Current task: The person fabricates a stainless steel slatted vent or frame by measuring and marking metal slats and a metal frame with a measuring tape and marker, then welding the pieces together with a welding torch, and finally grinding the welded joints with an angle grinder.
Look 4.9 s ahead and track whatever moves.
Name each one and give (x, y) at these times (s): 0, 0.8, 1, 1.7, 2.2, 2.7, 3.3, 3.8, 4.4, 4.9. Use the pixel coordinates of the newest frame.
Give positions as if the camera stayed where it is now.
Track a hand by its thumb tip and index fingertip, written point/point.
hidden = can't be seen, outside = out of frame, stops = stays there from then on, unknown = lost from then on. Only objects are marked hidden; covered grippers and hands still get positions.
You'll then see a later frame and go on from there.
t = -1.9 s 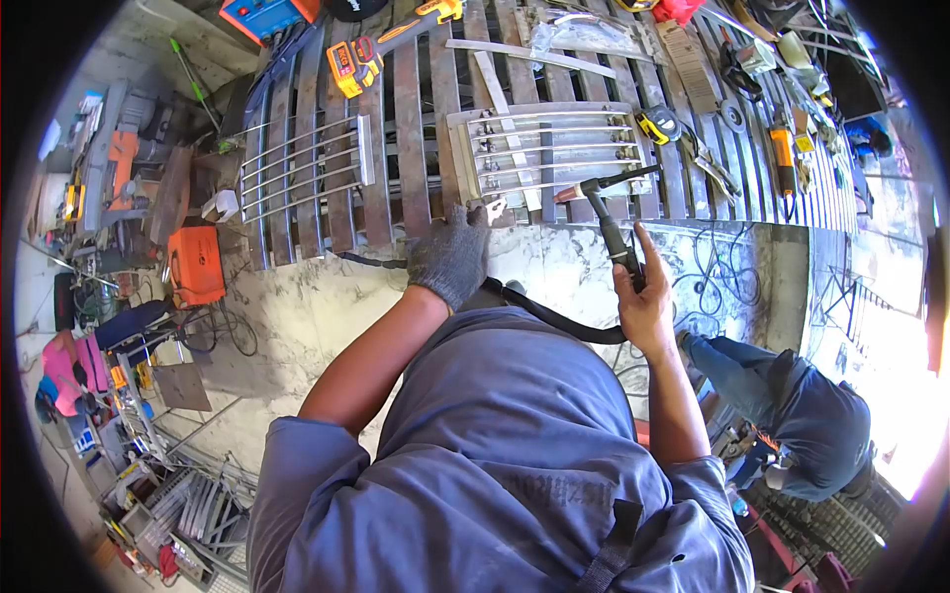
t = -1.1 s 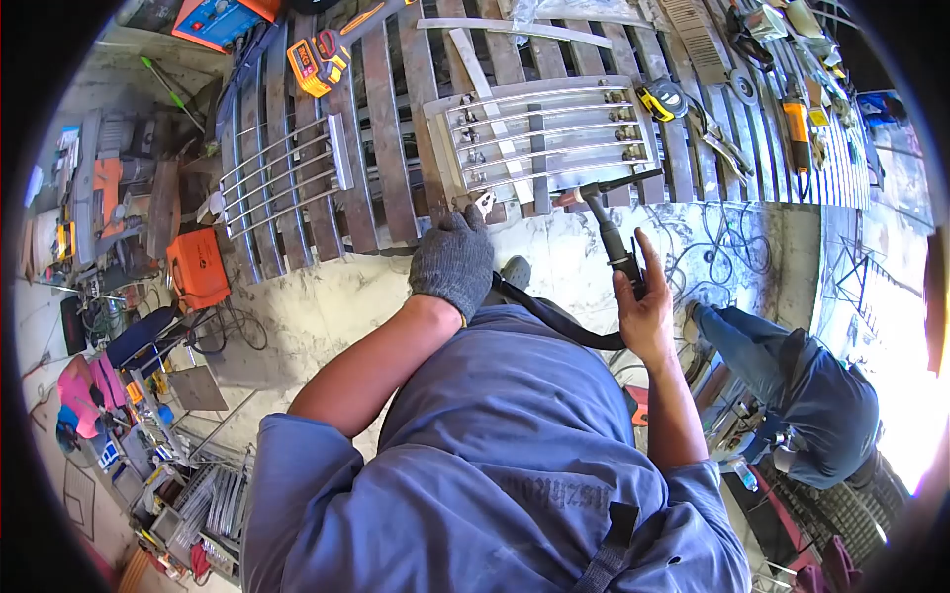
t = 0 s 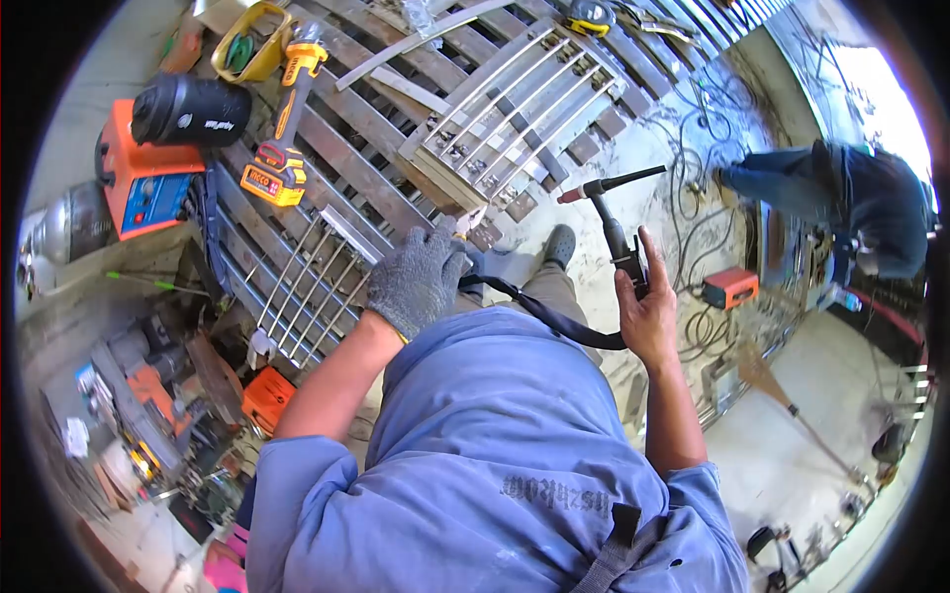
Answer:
black TIG welding torch: (615, 237) (558, 264) (550, 261) (575, 293) (672, 325) (767, 263) (783, 156) (775, 118) (784, 113) (739, 80)
steel plate with welded rods: (512, 116) (512, 116) (512, 116) (512, 116) (527, 114) (530, 112) (523, 111) (494, 112) (455, 132) (461, 128)
yellow-handled cutting pliers: (465, 227) (484, 181) (484, 184) (393, 141) hidden hidden hidden hidden hidden hidden
long light steel strip: (445, 116) (445, 116) (445, 116) (445, 116) (445, 116) (445, 116) (445, 116) (477, 150) (478, 169) (478, 181)
short dark metal strip: (527, 135) (527, 135) (527, 135) (527, 135) (527, 135) hidden hidden hidden hidden (475, 100)
left hand: (459, 258)/(446, 224) (470, 188)/(476, 172) (467, 192)/(472, 178) (396, 168)/(376, 142) (509, 143)/(523, 108) (558, 117)/(541, 58) (560, 114)/(538, 62) (548, 89)/(489, 52) (476, 64)/(444, 84) (451, 80)/(401, 97)
right hand: (622, 273)/(647, 227) (551, 297)/(589, 270) (541, 293)/(581, 268) (563, 325)/(604, 301) (653, 362)/(706, 336) (758, 301)/(792, 275) (787, 185)/(801, 159) (782, 148)/(791, 118) (790, 141)/(799, 114) (752, 111)/(752, 75)

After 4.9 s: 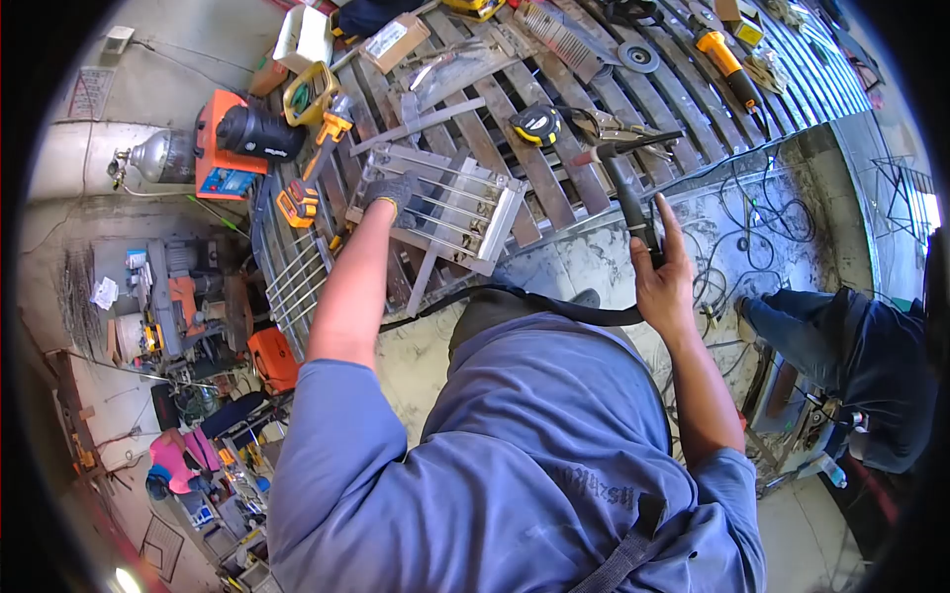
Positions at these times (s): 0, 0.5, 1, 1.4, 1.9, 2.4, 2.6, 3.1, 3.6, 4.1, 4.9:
black TIG welding torch: (631, 205) (572, 194) (540, 172) (532, 167) (525, 160) (517, 159) stops
long light steel strip: (432, 252) (422, 280) stops
short dark metal strip: (450, 185) (450, 175) (456, 168) (462, 156) stops
left hand: (414, 172)/(388, 174) (441, 200)/(423, 178) (459, 224)/(457, 165) (474, 183)/(475, 169) (479, 181)/(477, 173) (480, 182)/(480, 175) (480, 183)/(479, 175) (481, 180)/(481, 173) (481, 180)/(480, 171) (480, 181)/(480, 173) (459, 175)/(466, 148)
right hand: (637, 242)/(659, 199) (581, 225)/(598, 190) (552, 197)/(565, 163) (544, 183)/(553, 156) (539, 170)/(540, 145) (528, 171)/(532, 146) (526, 168)/(528, 144) (527, 167)/(527, 140) (528, 176)/(525, 147) (525, 166)/(515, 135) (529, 196)/(522, 182)

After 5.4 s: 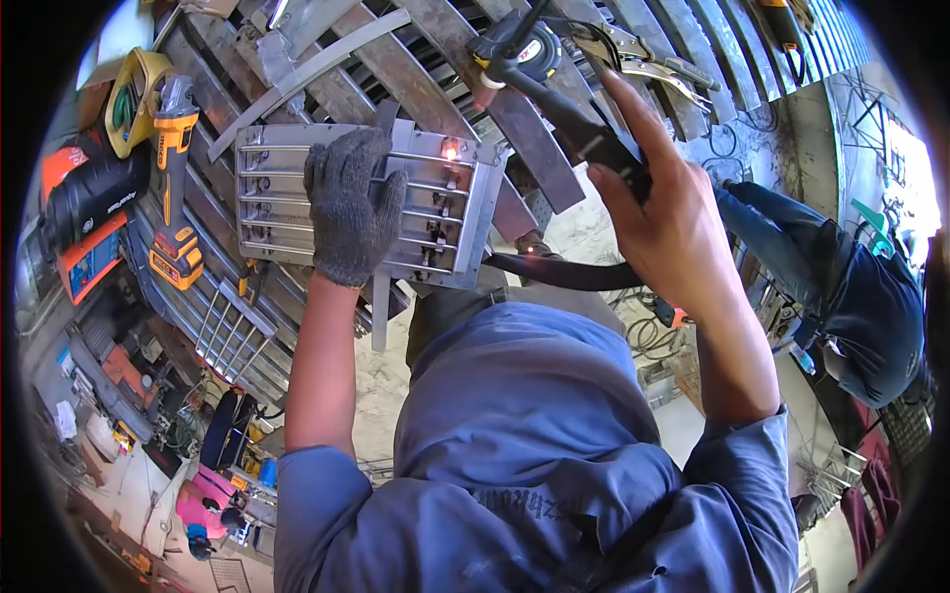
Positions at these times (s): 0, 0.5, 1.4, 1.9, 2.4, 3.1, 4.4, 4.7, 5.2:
black TIG welding torch: (572, 122) (568, 142) (524, 148) (521, 159) (554, 137) (572, 147) (517, 141) stops
right hand: (604, 173)/(611, 85) (605, 199)/(611, 118) (558, 184)/(550, 120) (576, 205)/(538, 144) (584, 185)/(597, 105) (601, 199)/(611, 119) (554, 171)/(540, 112) (550, 169)/(526, 106) (545, 173)/(519, 106)

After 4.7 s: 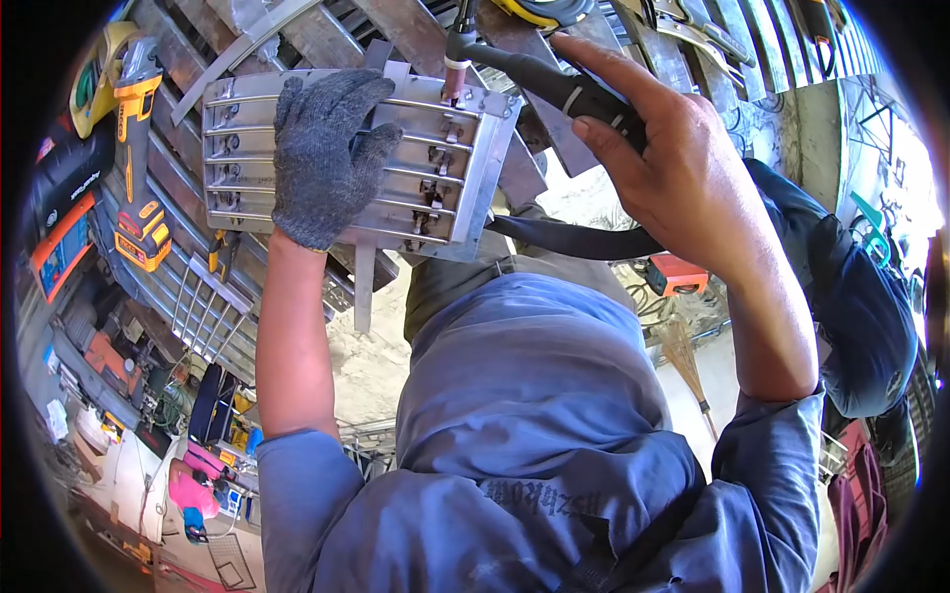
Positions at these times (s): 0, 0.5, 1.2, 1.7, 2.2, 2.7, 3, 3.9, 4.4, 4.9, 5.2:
black TIG welding torch: (546, 83) (542, 88) (547, 89) (535, 105) (538, 101) (625, 62) (630, 67) (642, 163) (770, 392) (739, 400) (683, 419)
long light steel strip: (364, 271) (364, 271) (364, 271) (364, 271) (364, 271) (364, 271) (364, 271) (364, 271) (364, 271) (361, 233) (356, 201)
left hand: (390, 127)/(389, 85) (391, 128)/(389, 85) (389, 128)/(389, 86) (391, 125)/(389, 85) (391, 123)/(381, 82) (385, 129)/(387, 83) (393, 126)/(387, 83) (400, 122)/(388, 82) (418, 186)/(385, 131) (369, 267)/(320, 256) (381, 271)/(355, 264)
right hand: (589, 126)/(562, 47) (583, 130)/(555, 46) (595, 118)/(582, 58) (574, 148)/(537, 65) (580, 177)/(545, 76) (628, 157)/(651, 58) (632, 165)/(653, 70) (620, 242)/(662, 155) (688, 377)/(778, 296) (666, 392)/(723, 327) (609, 395)/(684, 342)

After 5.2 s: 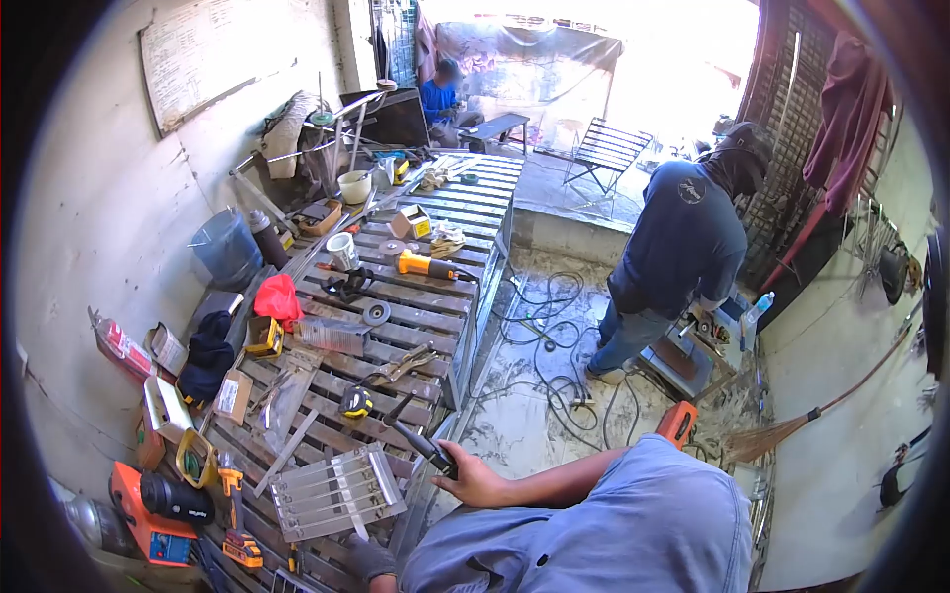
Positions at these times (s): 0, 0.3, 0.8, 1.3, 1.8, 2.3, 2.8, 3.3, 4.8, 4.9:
black TIG welding torch: (425, 446) (415, 466) (418, 491) (435, 482) (410, 436) (303, 588) outside outside stops
steel plate with welded rods: (337, 494) (337, 494) (337, 494) (337, 494) (331, 496) (332, 496) (332, 496) (332, 496) (332, 530) (331, 539)
long light steel strip: (353, 514) (357, 531) (327, 564) (282, 460) (280, 439) stops
short dark metal strip: (341, 468) (341, 468) (341, 468) (341, 468) (341, 468) (341, 468) (341, 468) (341, 468) (340, 502) (342, 501)
left hand: (376, 538)/(365, 542) (371, 565)/(366, 565) outside (278, 490)/(268, 486) (326, 484)/(319, 472) outside outside (303, 586)/(302, 592) (333, 548)/(327, 542) (335, 561)/(322, 556)
right hand: (432, 480)/(439, 440) (424, 503)/(432, 461) (425, 526)/(435, 490) (442, 517)/(454, 479) (424, 472)/(426, 441) outside/(325, 581) outside/(338, 585) (424, 533)/(415, 516) (343, 473)/(336, 475) (348, 472)/(343, 472)

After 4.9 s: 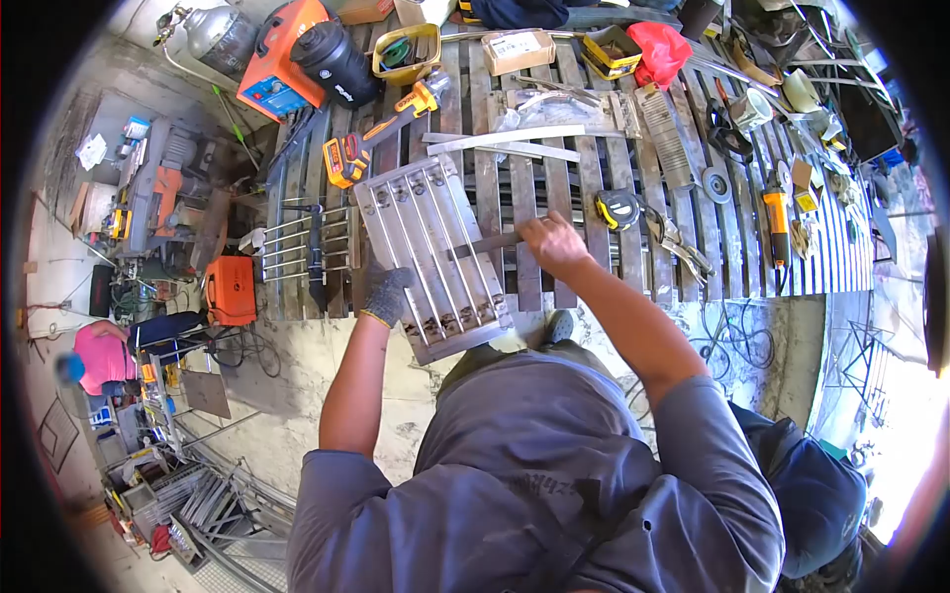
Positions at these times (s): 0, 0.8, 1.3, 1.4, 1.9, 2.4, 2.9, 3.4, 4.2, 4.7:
steel plate with welded rods: (432, 255) (418, 193) (517, 188) (535, 187) (600, 197) (616, 220) (607, 258) (556, 195) (547, 247) (555, 220)
short dark metal strip: (488, 245) (582, 280) hidden hidden hidden hidden hidden hidden hidden hidden
left hand: (408, 274)/(404, 254) (367, 198)/(365, 193) (463, 192)/(492, 137) (490, 216)/(521, 139) (519, 257)/(557, 126) (535, 293)/(590, 146) (634, 310)/(653, 131) (419, 107)/(483, 99) (423, 170)/(478, 148) (458, 156)/(477, 140)
right hand: (531, 240)/(527, 233) (529, 187)/(552, 139) (615, 161)/(585, 144) (638, 169)/(613, 147) (715, 213)/(689, 175) (760, 222)/(729, 181) (729, 193)/(637, 137) (697, 196)/(648, 158) (680, 241)/(632, 190) (653, 228)/(628, 186)

